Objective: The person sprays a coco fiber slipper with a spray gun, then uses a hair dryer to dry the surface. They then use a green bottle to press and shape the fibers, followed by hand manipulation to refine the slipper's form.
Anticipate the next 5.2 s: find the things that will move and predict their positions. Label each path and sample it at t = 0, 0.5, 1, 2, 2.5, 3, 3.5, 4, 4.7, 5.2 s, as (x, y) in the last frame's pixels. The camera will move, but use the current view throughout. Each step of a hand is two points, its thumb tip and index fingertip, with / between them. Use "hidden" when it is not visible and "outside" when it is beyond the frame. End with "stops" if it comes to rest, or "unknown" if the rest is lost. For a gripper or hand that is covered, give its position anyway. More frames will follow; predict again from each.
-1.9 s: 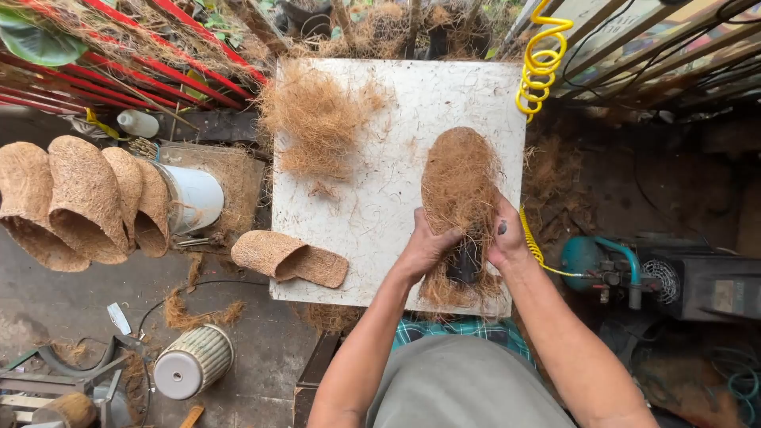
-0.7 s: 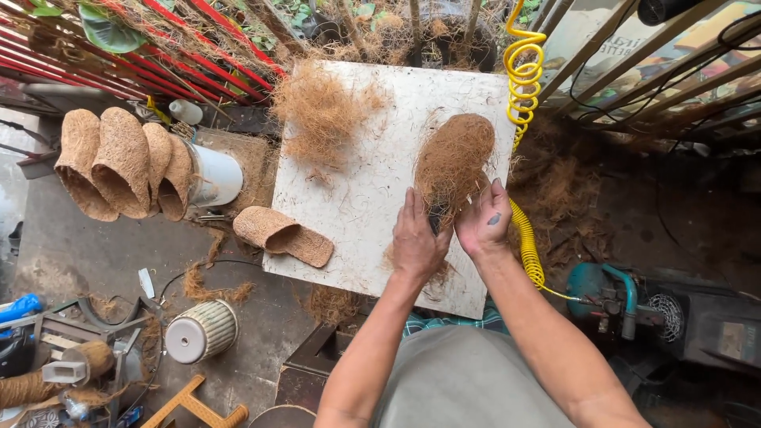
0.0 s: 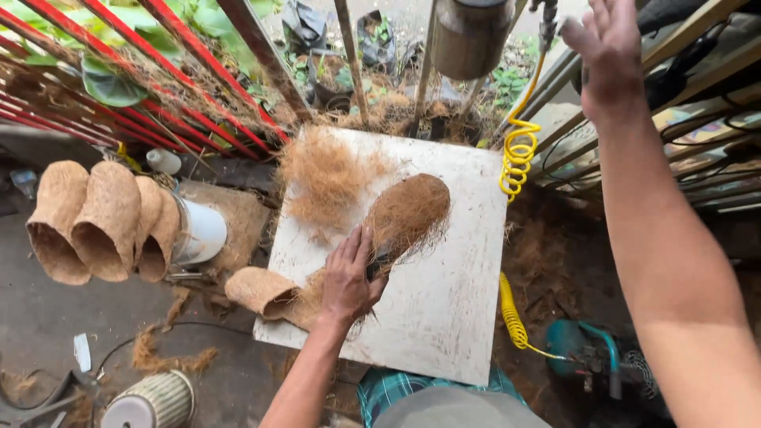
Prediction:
coco fiber slipper on a black mold: (392, 228) (386, 198) (385, 171) (360, 184) (372, 186) (371, 189) (372, 197) (372, 197) (374, 207) (373, 209)
metal spray gun with canister: (478, 24) (468, 21) (464, 104) (455, 255) (455, 252) (462, 242) (453, 243) (467, 246) (453, 260) (455, 250)
left hand: (383, 271)/(366, 228) (371, 248)/(353, 198) (361, 223)/(354, 169) (347, 230)/(338, 186) (358, 230)/(350, 185) (356, 232)/(351, 187) (355, 238)/(355, 194) (355, 240)/(351, 196) (352, 241)/(361, 202) (353, 245)/(359, 205)
right hand: (561, 27)/outside outside unknown

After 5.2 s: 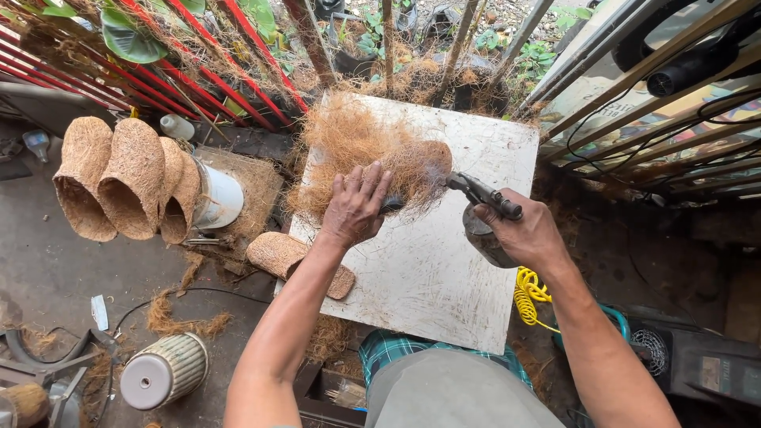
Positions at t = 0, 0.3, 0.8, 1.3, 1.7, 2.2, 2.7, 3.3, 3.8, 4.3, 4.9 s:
coco fiber slipper on a black mold: (401, 178) (401, 178) (400, 181) (396, 182) (397, 176) (397, 173) (400, 179) (404, 194) (402, 196) (402, 203) (426, 233)
metal spray gun with canister: (489, 220) (477, 224) (493, 214) (491, 225) (476, 233) (489, 221) (497, 219) (501, 213) (485, 229) (518, 208) (586, 42)
left hand: (378, 215)/(387, 174) (379, 215)/(389, 174) (371, 217)/(382, 178) (373, 221)/(375, 176) (387, 214)/(371, 175) (387, 214)/(372, 179) (383, 220)/(372, 181) (370, 226)/(387, 188) (368, 222)/(388, 194) (377, 234)/(380, 199) (428, 272)/(394, 245)
right hand: (477, 207)/(491, 216) (463, 214)/(475, 222) (484, 200)/(500, 214) (483, 213)/(499, 229) (466, 223)/(478, 237) (481, 215)/(491, 222) (490, 204)/(506, 220) (492, 200)/(507, 213) (469, 222)/(480, 224) (515, 192)/(526, 203) outside

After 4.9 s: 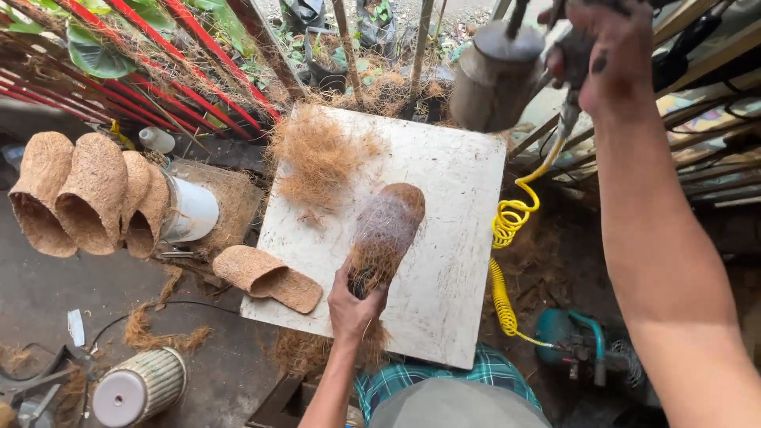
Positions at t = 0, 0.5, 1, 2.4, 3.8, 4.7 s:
coco fiber slipper on a black mold: (383, 244) (420, 263) (443, 234) (521, 197) (420, 277) (416, 283)
metal spray gun with canister: (514, 57) hidden hidden outside hidden hidden
black hair dryer: (673, 62) (673, 62) (673, 62) (718, 32) (479, 235) (457, 248)
left hand: (383, 283)/(352, 256) (437, 307)/(386, 296) (462, 279)/(412, 260) (525, 240)/(492, 209) (428, 315)/(406, 294) (426, 323)/(405, 298)

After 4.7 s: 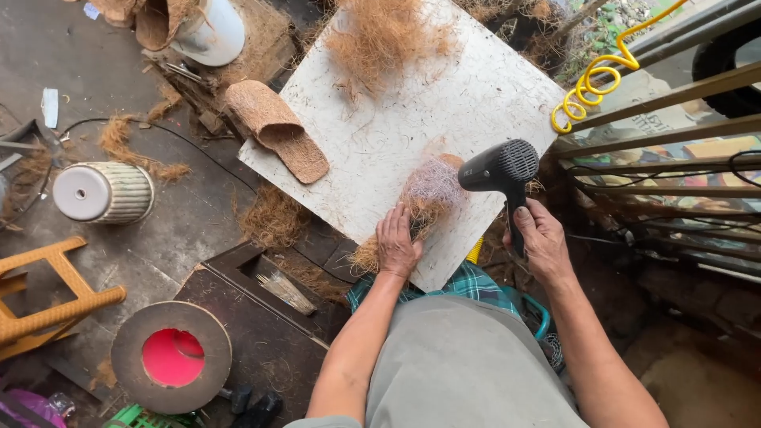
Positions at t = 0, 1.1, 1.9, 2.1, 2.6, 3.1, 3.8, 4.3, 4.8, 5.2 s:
black hair dryer: (503, 172) (509, 170) (486, 178) (491, 175) (496, 175) (495, 180) (505, 183) (493, 191) (507, 177) (481, 196)
left hand: (415, 242)/(407, 211) (415, 245)/(417, 210) (419, 246)/(419, 210) (418, 246)/(419, 212) (418, 247)/(421, 212) stops

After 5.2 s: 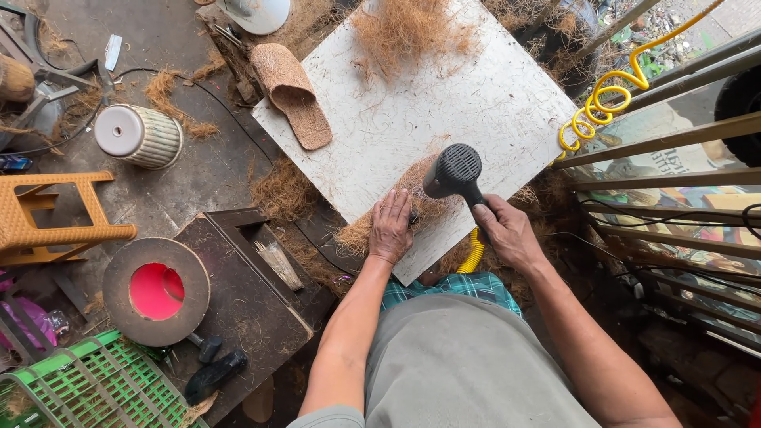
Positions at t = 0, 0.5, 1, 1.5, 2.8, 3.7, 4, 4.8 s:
black hair dryer: (455, 176) (499, 162) (467, 166) (481, 147) (484, 187) (483, 185) (485, 178) (466, 157)
right hand: (479, 206)/(472, 204) (512, 194)/(503, 198) (487, 195)/(478, 201) (495, 176)/(486, 187) (501, 215)/(492, 216) (498, 216)/(487, 217) (496, 210)/(486, 214) (484, 186)/(476, 193)

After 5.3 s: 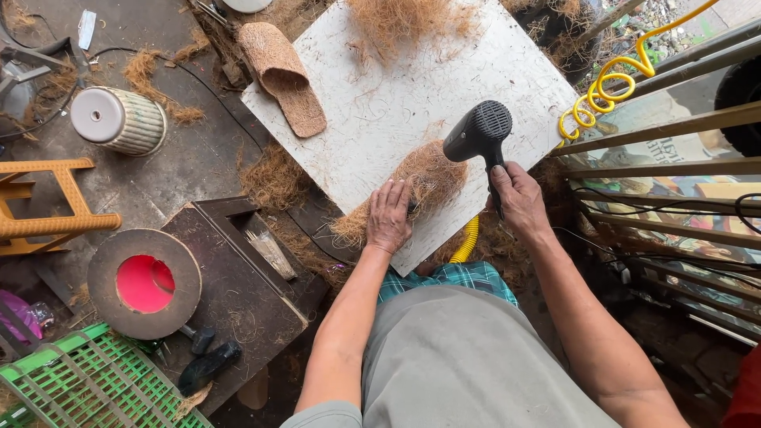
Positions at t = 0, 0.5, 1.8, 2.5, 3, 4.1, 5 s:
coco fiber slipper on a black mold: (419, 187) (419, 184) (415, 178) (411, 197) (413, 197) (449, 190) (550, 199)
black hair dryer: (482, 136) (484, 134) (489, 171) (507, 159) (503, 161) outside outside
left hand: (397, 221)/(408, 189) (397, 219)/(408, 189) (394, 213)/(401, 187) (399, 209)/(391, 186) (406, 207)/(397, 186) (450, 198)/(420, 176) (546, 207)/(530, 178)
right hand: (494, 166)/(486, 178) (495, 167)/(488, 178) (500, 203)/(489, 205) (520, 201)/(508, 196) (519, 199)/(505, 196) outside outside

